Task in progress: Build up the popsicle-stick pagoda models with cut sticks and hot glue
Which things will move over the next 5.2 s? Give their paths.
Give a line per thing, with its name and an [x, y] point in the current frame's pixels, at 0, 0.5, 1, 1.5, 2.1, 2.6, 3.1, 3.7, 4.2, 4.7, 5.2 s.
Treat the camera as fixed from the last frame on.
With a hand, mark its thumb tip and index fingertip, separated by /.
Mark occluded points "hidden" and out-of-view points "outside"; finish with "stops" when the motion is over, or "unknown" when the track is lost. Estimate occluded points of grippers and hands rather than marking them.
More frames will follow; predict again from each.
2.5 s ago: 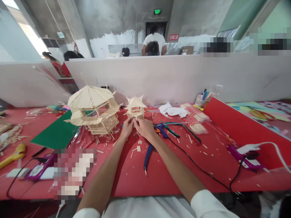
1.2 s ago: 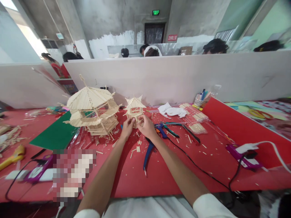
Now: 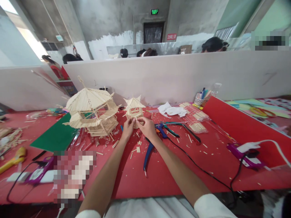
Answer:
short cut wooden stick: [135, 120] [136, 120] [136, 120] [135, 120] [128, 119] stops
left hand: [135, 119]/[136, 121] [135, 119]/[136, 121] [135, 120]/[135, 121] [136, 122]/[134, 121] [131, 122]/[132, 121] [126, 119]/[125, 118] [127, 118]/[126, 119] stops

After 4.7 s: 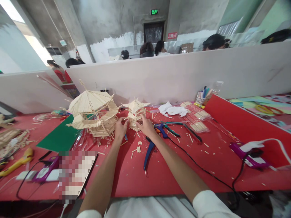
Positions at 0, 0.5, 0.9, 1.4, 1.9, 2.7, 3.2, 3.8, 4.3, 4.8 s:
short cut wooden stick: [126, 119] [126, 119] [126, 119] [128, 119] [130, 123] [132, 123] [133, 123] hidden hidden hidden
left hand: [128, 120]/[127, 119] [128, 120]/[128, 119] [127, 120]/[128, 119] [130, 122]/[130, 119] [133, 123]/[133, 124] [133, 125]/[133, 125] [135, 124]/[135, 123] [129, 123]/[130, 123] [126, 124]/[127, 122] [124, 124]/[125, 123]
right hand: [137, 123]/[137, 116] [136, 123]/[136, 116] [137, 123]/[136, 116] [137, 123]/[137, 116] [140, 120]/[139, 113] [142, 119]/[140, 111] [142, 119]/[140, 111] [137, 122]/[137, 114] [135, 122]/[133, 113] unknown

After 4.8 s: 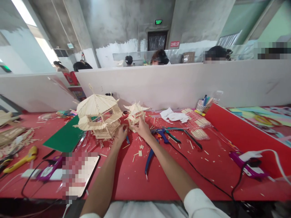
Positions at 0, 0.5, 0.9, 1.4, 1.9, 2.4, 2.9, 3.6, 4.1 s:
left hand: [127, 128]/[128, 126] [126, 129]/[128, 126] [126, 129]/[129, 127] [127, 129]/[130, 127] [128, 129]/[130, 128] [128, 129]/[131, 128] [131, 125]/[132, 123] [133, 125]/[133, 123] [132, 125]/[132, 121]

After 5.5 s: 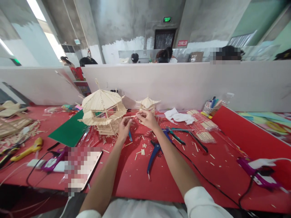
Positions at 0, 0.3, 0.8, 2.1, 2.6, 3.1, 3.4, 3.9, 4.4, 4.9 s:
large popsicle-stick pagoda: [104, 113] [104, 113] [104, 113] [103, 112] [106, 112] [109, 112] [109, 111] stops
short cut wooden stick: [133, 116] [132, 117] [135, 114] [124, 115] [125, 120] [128, 119] [126, 117] [123, 118] [123, 117] [117, 116]
left hand: [132, 119]/[133, 118] [130, 126]/[130, 126] [110, 122]/[112, 119] [111, 126]/[106, 121] [109, 123]/[106, 121] [107, 121]/[103, 117] [105, 123]/[98, 120] [120, 138]/[116, 136] [122, 123]/[126, 117] [120, 117]/[120, 115]
right hand: [136, 114]/[136, 115] [134, 114]/[135, 116] [134, 115]/[133, 114] [120, 115]/[123, 115] [123, 121]/[124, 120] [128, 120]/[129, 119] [125, 118]/[126, 116] [123, 122]/[119, 119] [123, 121]/[123, 117] [133, 119]/[131, 116]

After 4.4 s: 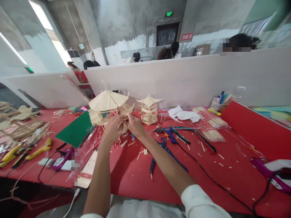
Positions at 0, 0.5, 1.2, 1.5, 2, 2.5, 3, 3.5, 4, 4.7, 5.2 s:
blue hot glue gun: [168, 131] [168, 131] [168, 130] [167, 130] [162, 117] [140, 117] [136, 118] stops
short cut wooden stick: [124, 117] [118, 117] [117, 116] [113, 118] [115, 117] stops
left hand: [122, 123]/[127, 118] [121, 118]/[121, 116] [118, 120]/[116, 117] [115, 120]/[112, 116] [117, 120]/[115, 117] stops
right hand: [125, 121]/[124, 118] [133, 119]/[132, 116] [168, 134]/[174, 135] [169, 136]/[170, 136] [158, 126]/[159, 129] [136, 120]/[136, 120] [132, 121]/[135, 122] [131, 121]/[134, 121] [131, 120]/[134, 120] stops

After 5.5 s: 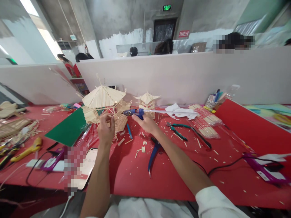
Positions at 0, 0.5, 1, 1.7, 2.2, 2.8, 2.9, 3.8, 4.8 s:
blue hot glue gun: [136, 113] [134, 112] [134, 113] [134, 112] [136, 113] [135, 112] [134, 112] hidden [160, 128]
short cut wooden stick: [112, 115] [112, 116] [112, 116] [112, 115] [112, 115] [112, 115] [112, 115] [112, 115] [121, 116]
left hand: [113, 118]/[111, 114] [112, 118]/[109, 114] [112, 118]/[109, 114] [112, 118]/[110, 114] [112, 118]/[110, 115] [112, 118]/[111, 114] [112, 117]/[111, 114] [114, 118]/[114, 114] [121, 120]/[122, 116]
right hand: [133, 115]/[133, 118] [130, 114]/[135, 121] [131, 115]/[136, 122] [131, 115]/[137, 121] [133, 115]/[138, 123] [132, 115]/[134, 120] [130, 115]/[132, 119] unknown

